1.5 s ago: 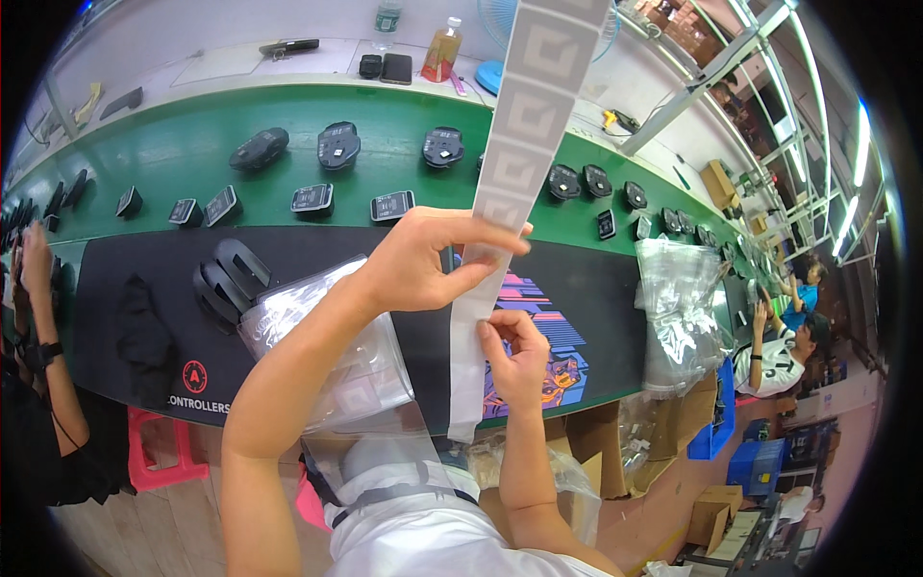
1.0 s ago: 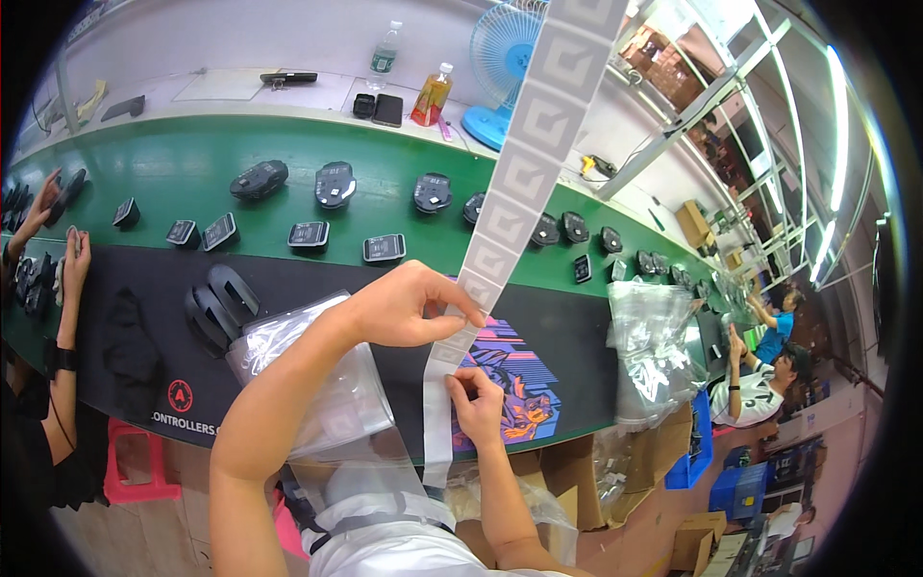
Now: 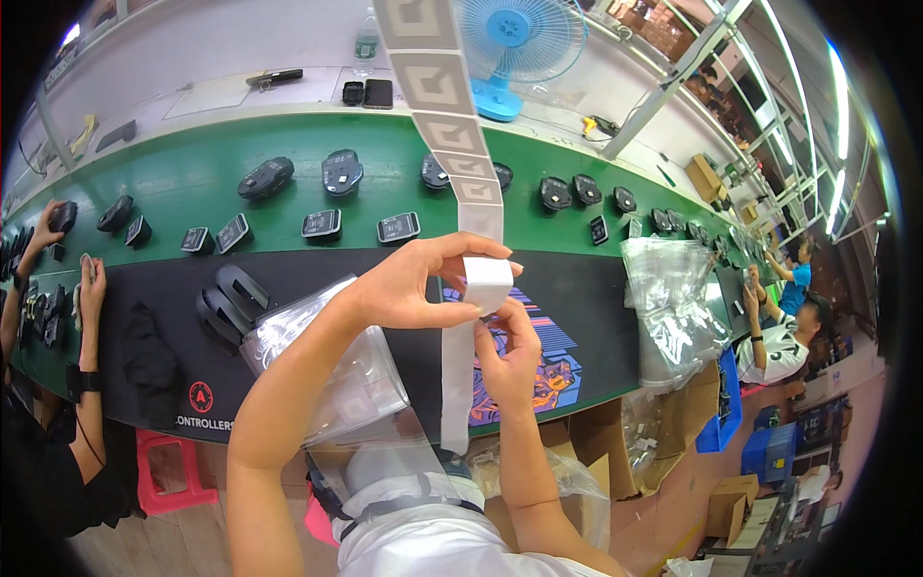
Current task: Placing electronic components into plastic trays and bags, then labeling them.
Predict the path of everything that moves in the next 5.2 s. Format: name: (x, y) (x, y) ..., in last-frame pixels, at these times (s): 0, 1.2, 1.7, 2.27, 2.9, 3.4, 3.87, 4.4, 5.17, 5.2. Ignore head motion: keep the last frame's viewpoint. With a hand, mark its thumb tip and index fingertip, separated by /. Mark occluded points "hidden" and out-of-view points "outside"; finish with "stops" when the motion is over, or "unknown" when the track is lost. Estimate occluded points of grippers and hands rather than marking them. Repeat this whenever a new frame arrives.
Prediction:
long strip of square labels: (482, 226) (499, 258) (485, 260) (500, 213) (506, 211) (500, 204) (498, 211) stops
square white label: hidden (495, 284) (505, 303) (400, 454) (399, 458) (400, 451) (406, 456) (416, 459) (418, 452) (415, 450)
clear plastic tray: (375, 473) (375, 473) (375, 473) (375, 473) (375, 473) (375, 473) (387, 474) (400, 483) stops
left hand: (476, 319)/(504, 251) (487, 308)/(502, 287) (481, 312)/(486, 294) (486, 275)/(511, 235) (485, 267)/(508, 240) (484, 264)/(502, 243) (482, 266)/(501, 246) (482, 269)/(501, 246) (485, 276)/(501, 240) (484, 275)/(500, 238)
right hand: (482, 318)/(483, 304) (501, 320)/(510, 304) (517, 310)/(531, 307) (419, 449)/(427, 443) (414, 451)/(423, 445) (412, 441)/(422, 439) (406, 465)/(426, 405) (447, 530)/(456, 444) (463, 522)/(451, 461) (463, 517)/(447, 467)

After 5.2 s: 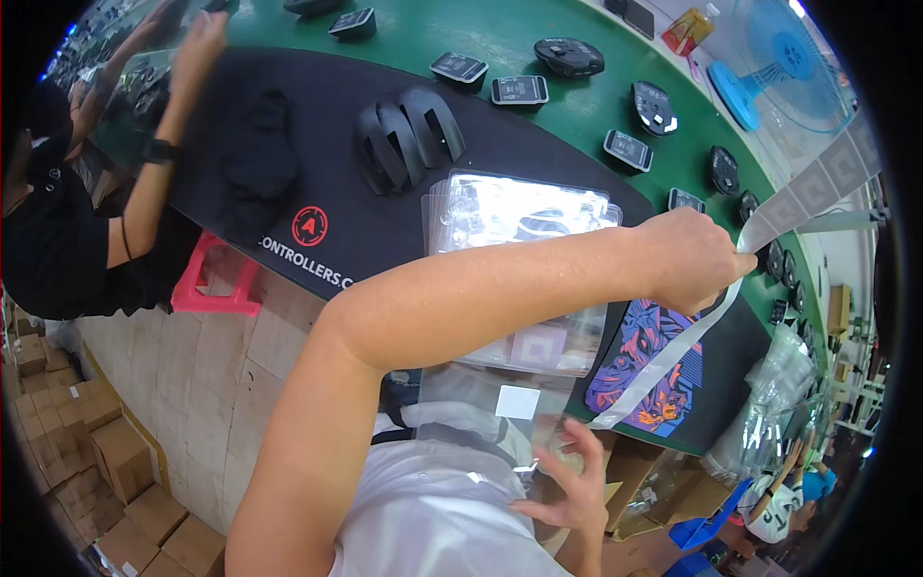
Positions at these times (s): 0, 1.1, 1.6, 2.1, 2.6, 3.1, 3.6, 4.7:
long strip of square labels: (750, 239) (765, 179) (842, 145) (839, 202) (765, 180) (758, 173) (760, 221) (750, 224)
stack of clear plastic trays: (516, 260) (521, 273) (527, 279) (530, 237) (509, 264) stops
square white label: (518, 402) (529, 380) hidden hidden hidden hidden hidden hidden
square white label: hidden hidden hidden hidden hidden hidden (739, 260) (736, 321)
clear plastic tray: (486, 426) (495, 396) hidden hidden hidden hidden hidden hidden
left hand: (702, 281)/(732, 257) (747, 260)/(767, 198) (830, 399)/(844, 261) (807, 333)/(830, 246) (758, 237)/(754, 230) (743, 263)/(789, 212) (743, 293)/(770, 267) (698, 274)/(767, 255)
right hand: (514, 491)/(543, 441) (519, 380)/(623, 298) (557, 336)/(570, 339) (550, 318)/(563, 311) (569, 374)/(598, 335) (720, 276)/(747, 260) (722, 285)/(728, 276) (734, 339)/(752, 350)

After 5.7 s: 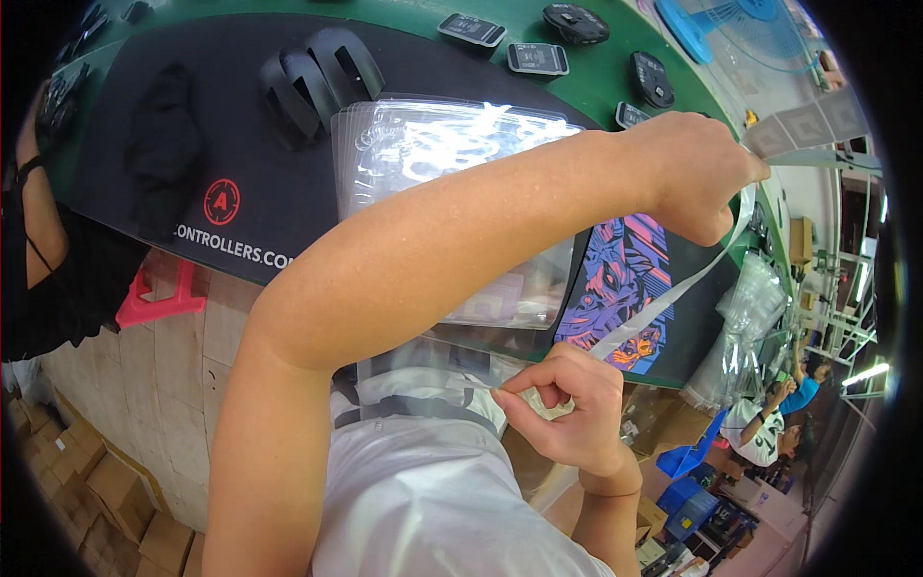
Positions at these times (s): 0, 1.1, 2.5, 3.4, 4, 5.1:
long strip of square labels: (756, 146) (758, 151) (732, 154) (726, 135) (715, 124) (726, 110)
square white label: (475, 382) (466, 365) (449, 363) (460, 354) (459, 372) hidden
clear plastic tray: (440, 382) (440, 379) (429, 382) (433, 382) (437, 384) (448, 295)
left hand: (706, 194)/(748, 177) (705, 199)/(750, 179) (699, 213)/(751, 164) (695, 200)/(732, 153) (694, 184)/(728, 132) (707, 186)/(737, 133)
right hand: (504, 389)/(516, 385) (484, 367)/(549, 320) (465, 454)/(482, 371) (484, 461)/(499, 414) (458, 390)/(502, 342) (470, 313)/(530, 233)

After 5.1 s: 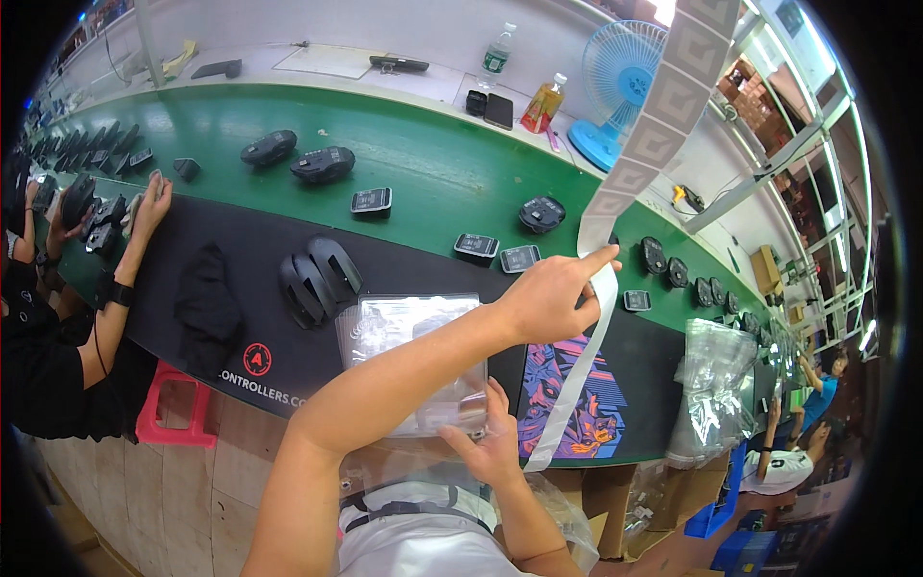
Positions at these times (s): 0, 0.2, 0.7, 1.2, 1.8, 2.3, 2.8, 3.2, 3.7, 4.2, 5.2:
long strip of square labels: (596, 235) (606, 228) (699, 269) (832, 333) (569, 205) (598, 247) (618, 277) (609, 273) (594, 272) (624, 270) (599, 294)
stack of clear plastic trays: (415, 364) (406, 361) (429, 352) (455, 347) (422, 361) (432, 370) stops
left hand: (590, 300)/(611, 247) (619, 310)/(633, 256) (618, 526)/(691, 400) (603, 535)/(674, 468) (540, 273)/(590, 208) (565, 315)/(617, 258) (571, 331)/(624, 306) (569, 331)/(580, 327) (578, 330)/(594, 323) (591, 341)/(633, 296) (582, 348)/(602, 325)
right hand: (437, 430)/(471, 371) (441, 422)/(458, 388) (456, 403)/(468, 383) (480, 387)/(483, 370) (450, 416)/(472, 377) (567, 383)/(593, 348) (557, 351)/(561, 351) (524, 384)/(532, 387) (546, 362)/(548, 352) (589, 342)/(582, 334) (575, 355)/(589, 337)

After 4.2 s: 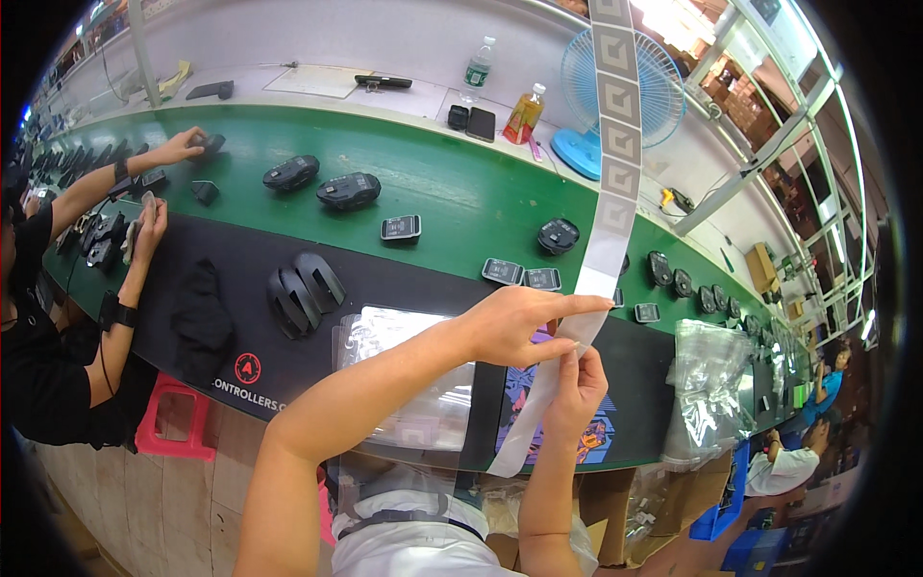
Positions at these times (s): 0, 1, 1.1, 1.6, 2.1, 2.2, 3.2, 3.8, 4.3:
long strip of square labels: (598, 274) (574, 300) (569, 296) (569, 315) (580, 264) (575, 265) (574, 259) stops
square white label: hidden (562, 339) (562, 331) (568, 354) (470, 486) (434, 501) (431, 495) (429, 490) (431, 485)
left hand: (566, 346)/(607, 299) (558, 354)/(579, 330) (558, 343)/(572, 329) (548, 356)/(561, 343) (565, 335)/(585, 281) (561, 334)/(580, 281) (554, 335)/(571, 280) stops
right hand: (567, 348)/(561, 340) (554, 361)/(567, 343) (563, 360)/(580, 346) (577, 362)/(596, 364) (483, 488)/(500, 482) (450, 498)/(464, 493) (450, 496)/(460, 490) (446, 487)/(458, 483) (440, 476)/(486, 443)

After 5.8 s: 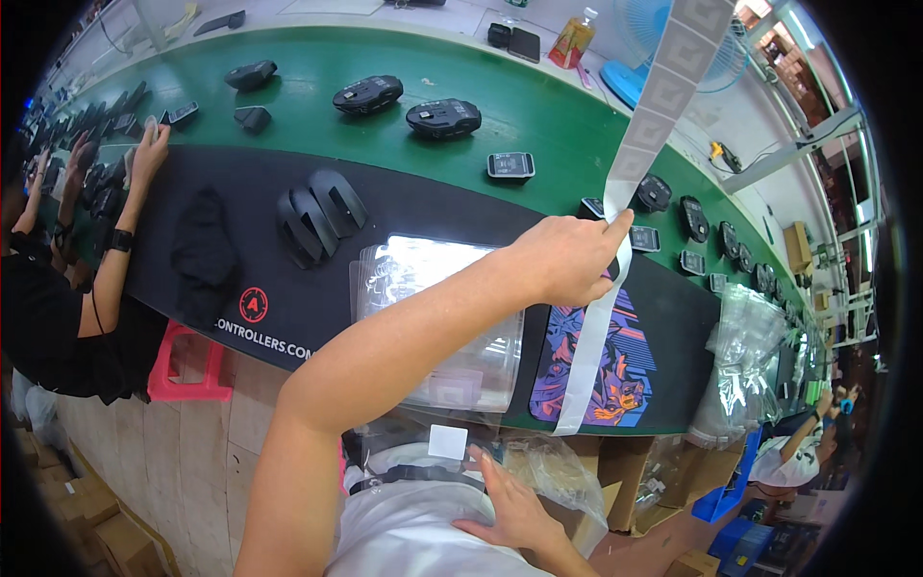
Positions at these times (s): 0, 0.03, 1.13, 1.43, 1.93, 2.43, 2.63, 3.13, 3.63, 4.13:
long strip of square labels: (619, 195) (620, 194) (618, 198) (615, 194) (617, 194) (627, 174) (649, 187) (697, 229) (618, 185) (654, 195)
square white label: (447, 441) (448, 441) (451, 443) (451, 440) (453, 416) hidden hidden hidden hidden hidden
clear plastic tray: (425, 454) (427, 454) (431, 451) (433, 458) (435, 405) hidden hidden hidden hidden hidden
left hand: (604, 282)/(620, 210) (603, 281)/(619, 209) (605, 280)/(622, 207) (604, 278)/(620, 204) (608, 279)/(622, 204) (652, 300)/(654, 216) (675, 356)/(685, 257) (641, 490)/(713, 394) (653, 240)/(627, 203) (634, 261)/(663, 233)
right hand: (456, 518)/(488, 449) (456, 516)/(486, 449) (478, 466)/(476, 452) (467, 434)/(513, 378) (456, 415)/(529, 335) (469, 407)/(514, 342) (472, 403)/(499, 352) (478, 381)/(505, 336) (478, 398)/(500, 358) (623, 348)/(640, 320)

